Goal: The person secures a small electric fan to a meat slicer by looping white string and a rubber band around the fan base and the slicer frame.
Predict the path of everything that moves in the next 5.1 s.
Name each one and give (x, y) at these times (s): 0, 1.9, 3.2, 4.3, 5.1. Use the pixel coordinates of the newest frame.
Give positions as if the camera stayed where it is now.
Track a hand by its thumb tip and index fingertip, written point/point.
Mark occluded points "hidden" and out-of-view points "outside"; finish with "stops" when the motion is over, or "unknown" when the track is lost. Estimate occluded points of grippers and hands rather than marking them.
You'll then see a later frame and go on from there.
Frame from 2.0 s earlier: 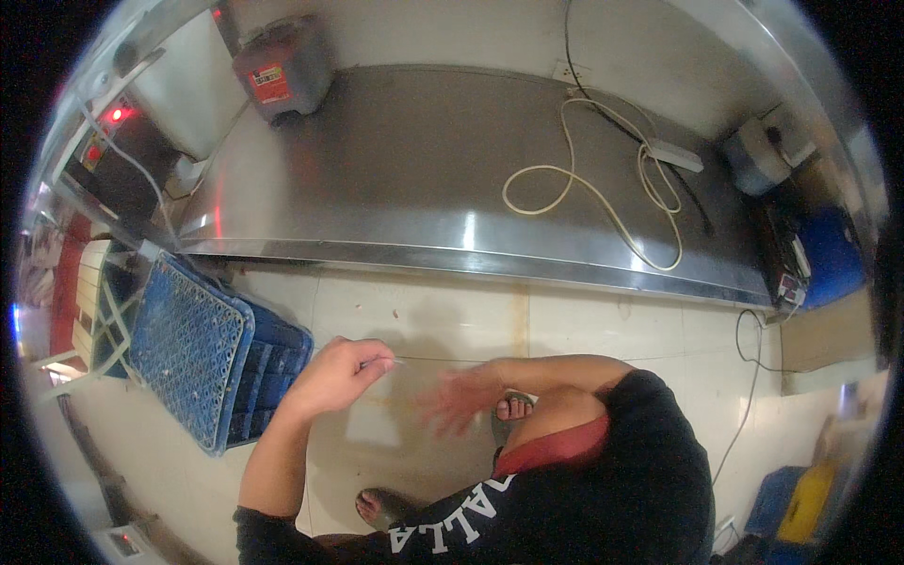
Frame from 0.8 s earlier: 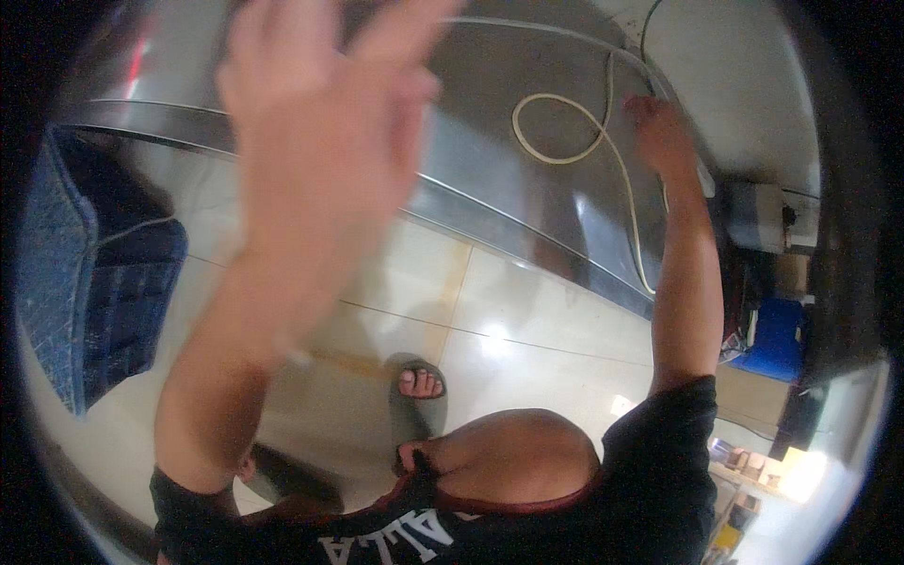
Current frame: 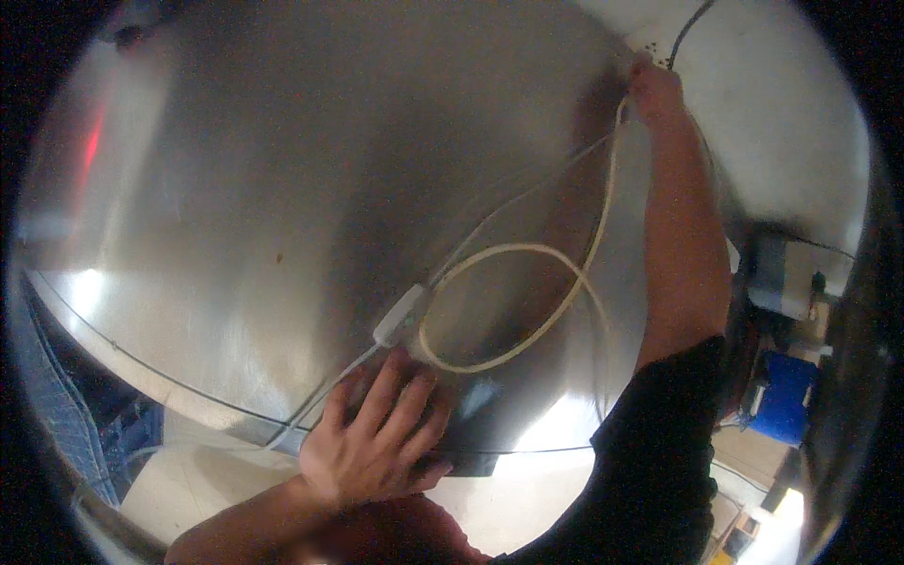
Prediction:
white power cord with inline switch: (398, 315) (269, 398) (311, 268) (238, 392) (238, 392)
left hand: (445, 459)/(444, 397) (438, 476)/(446, 460) (178, 514)/(167, 498) (145, 496)/(128, 472) (205, 468)/(198, 446)
right hand: (630, 68)/(638, 68) (583, 210)/(573, 136) (519, 180)/(511, 170) unknown

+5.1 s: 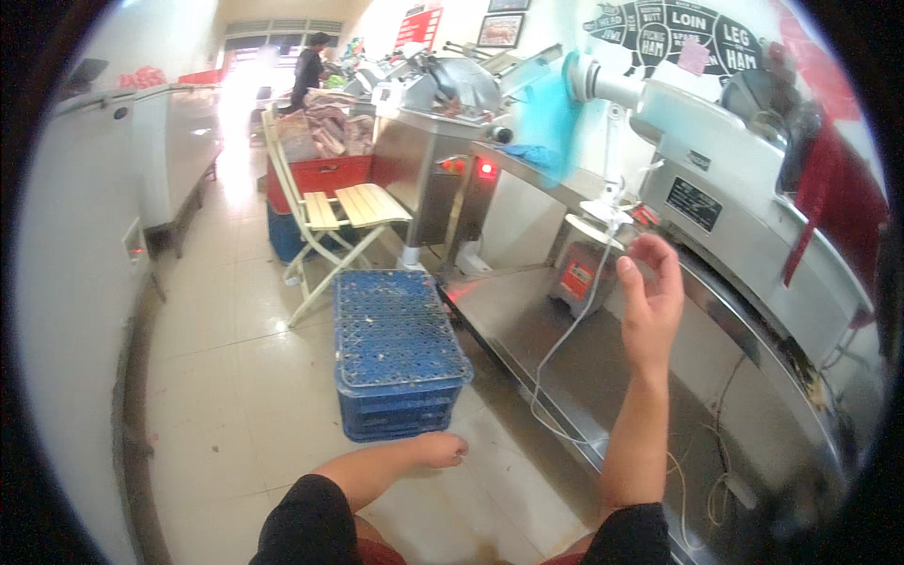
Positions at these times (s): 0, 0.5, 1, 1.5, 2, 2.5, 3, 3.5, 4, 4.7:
small white clip fan with blue blades: (593, 82) (596, 86) (600, 85) (595, 83) (596, 84) (602, 124) (604, 154) (601, 130) (583, 136) (583, 136)
left hand: (457, 460)/(462, 452) (464, 461)/(466, 456) (463, 471)/(465, 468) (460, 472)/(463, 469) (457, 472)/(458, 471) (452, 472)/(455, 468) (452, 474)/(454, 470) (453, 475)/(455, 472) (444, 488)/(441, 486) (428, 497)/(428, 494)
right hand: (627, 259)/(640, 239) (635, 95)/(686, 90) (609, 85)/(638, 84) (607, 88)/(639, 87) (606, 88)/(642, 85) (603, 81)/(631, 65) (607, 83)/(637, 79) (607, 88)/(627, 74) (665, 295)/(727, 258) (726, 372)/(760, 334)

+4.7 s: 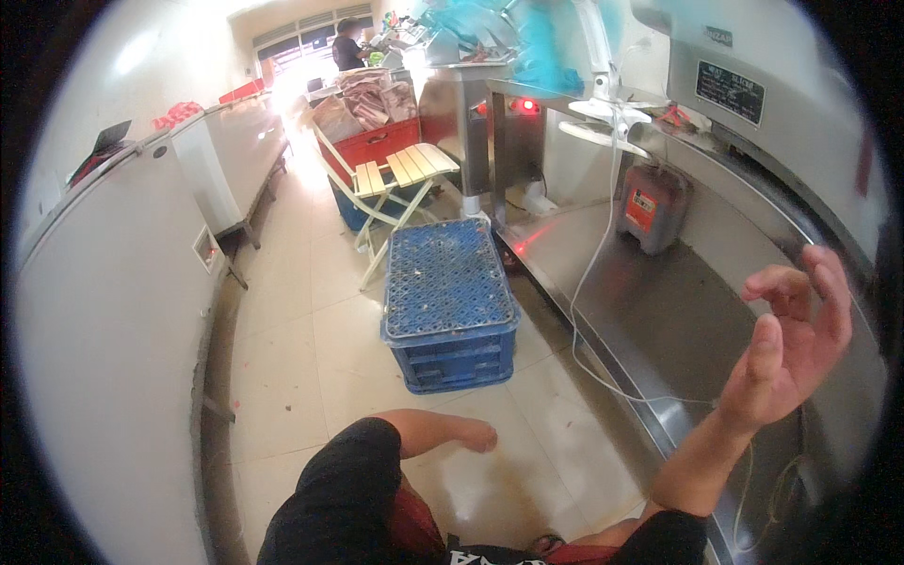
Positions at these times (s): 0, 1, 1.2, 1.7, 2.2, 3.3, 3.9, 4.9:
left hand: (483, 450)/(484, 447) (479, 454)/(482, 447) (481, 455)/(483, 447) (484, 452)/(481, 445) (484, 451)/(483, 444) (485, 450)/(486, 442) (297, 511)/(309, 505) (166, 40)/(174, 29)
right hand: (769, 321)/(828, 258) (740, 306)/(779, 249) (691, 311)/(718, 256) (572, 333)/(583, 284) (560, 340)/(571, 290) (556, 351)/(564, 298) unknown

